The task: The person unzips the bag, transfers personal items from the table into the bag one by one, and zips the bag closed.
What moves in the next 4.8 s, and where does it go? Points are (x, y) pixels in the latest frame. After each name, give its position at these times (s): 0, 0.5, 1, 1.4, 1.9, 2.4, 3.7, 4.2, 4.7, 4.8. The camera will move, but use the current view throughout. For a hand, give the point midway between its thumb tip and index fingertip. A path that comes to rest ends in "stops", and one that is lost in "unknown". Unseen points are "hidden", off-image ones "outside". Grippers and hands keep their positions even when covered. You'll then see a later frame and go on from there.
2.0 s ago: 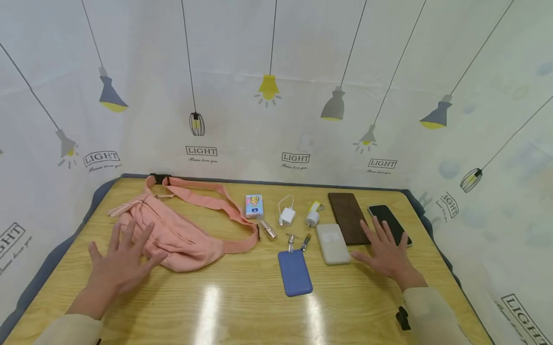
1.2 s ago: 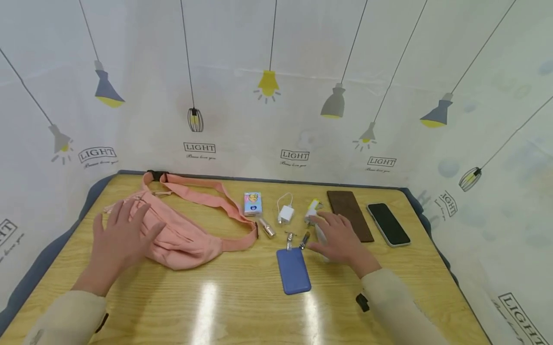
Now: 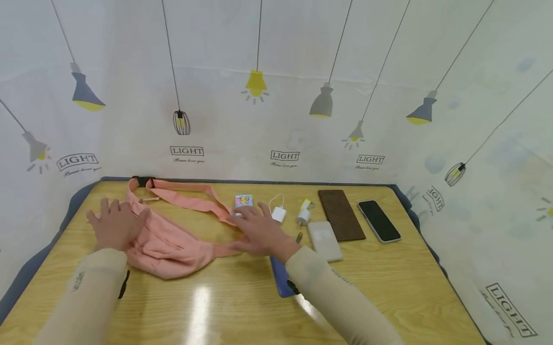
pink waist bag: (162, 244) (167, 258) (154, 290) (163, 286) (184, 279) (190, 278) stops
left hand: (145, 204) (150, 215) (163, 224) (187, 215) (203, 206) (209, 205) (207, 207) stops
right hand: (231, 228) (229, 231) (228, 234) (230, 227) (219, 214) (218, 211) (217, 211) (216, 213) (218, 217) (218, 220)

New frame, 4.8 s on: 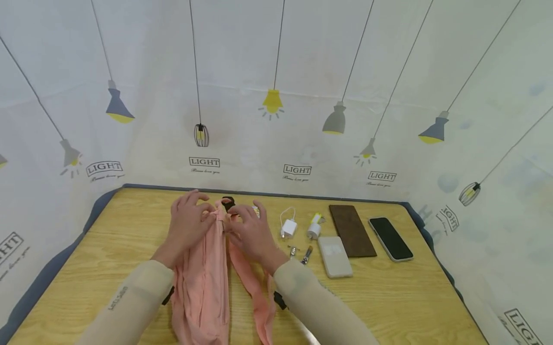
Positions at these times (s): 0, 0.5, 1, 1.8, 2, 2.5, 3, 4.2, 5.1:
pink waist bag: (203, 282) (204, 279) (205, 277) (207, 273) (206, 272) (206, 269) (205, 265) (201, 260) (211, 267)
left hand: (219, 212) (221, 212) (221, 210) (220, 205) (220, 204) (217, 202) (211, 199) (200, 198) (223, 199)
right hand: (231, 228) (235, 235) (236, 242) (238, 251) (239, 253) (239, 259) (239, 264) (243, 278) (238, 251)

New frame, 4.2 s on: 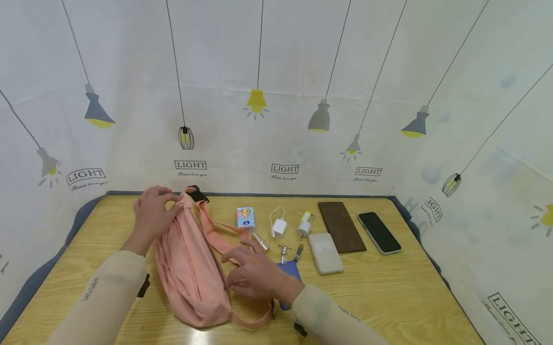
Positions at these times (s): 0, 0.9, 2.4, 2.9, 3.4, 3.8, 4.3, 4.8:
pink waist bag: (190, 265) (201, 270) (205, 273) (200, 270) (202, 262) stops
left hand: (187, 201) (210, 201) (213, 244) (211, 232) (202, 230) (180, 229) (182, 232) (185, 234)
right hand: (233, 280) (227, 253) (223, 248) (214, 244) (223, 243) (243, 242) (241, 241) (235, 241)

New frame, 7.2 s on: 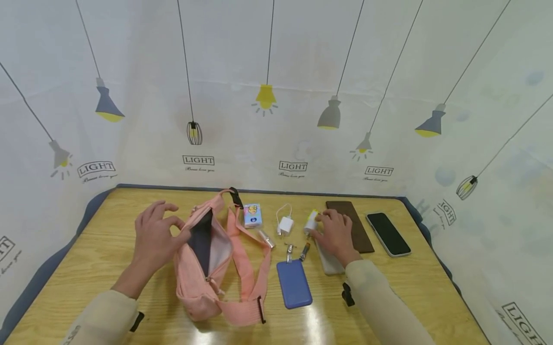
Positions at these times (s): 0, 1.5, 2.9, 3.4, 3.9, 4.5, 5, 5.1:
white charger plug: (310, 227) (271, 222) (210, 248) (211, 254) stops
right hand: (312, 222) (276, 221) (219, 242) (218, 246) (218, 240) (245, 225) (274, 220) (279, 218)

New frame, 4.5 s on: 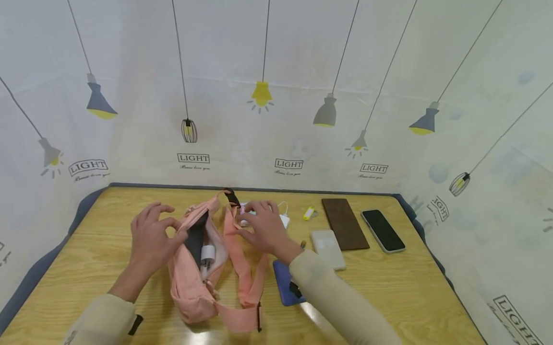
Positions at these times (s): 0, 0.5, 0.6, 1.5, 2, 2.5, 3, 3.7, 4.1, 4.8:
white square adapter with short cable: (285, 221) (285, 221) (285, 221) (281, 220) (283, 222) (285, 224) (284, 221) (253, 222) (226, 235) (201, 239)
right hand: (241, 224) (270, 218) (275, 216) (281, 215) (285, 222) (287, 226) (287, 225) (256, 225) (232, 239) (208, 231)

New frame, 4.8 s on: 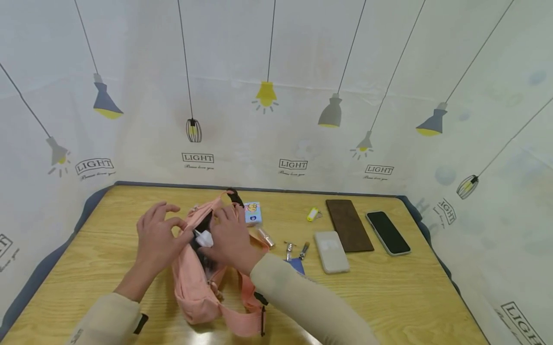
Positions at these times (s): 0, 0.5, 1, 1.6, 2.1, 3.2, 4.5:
right hand: (211, 231) (213, 230) (230, 243) (227, 238) (258, 222) (268, 232) (274, 233)

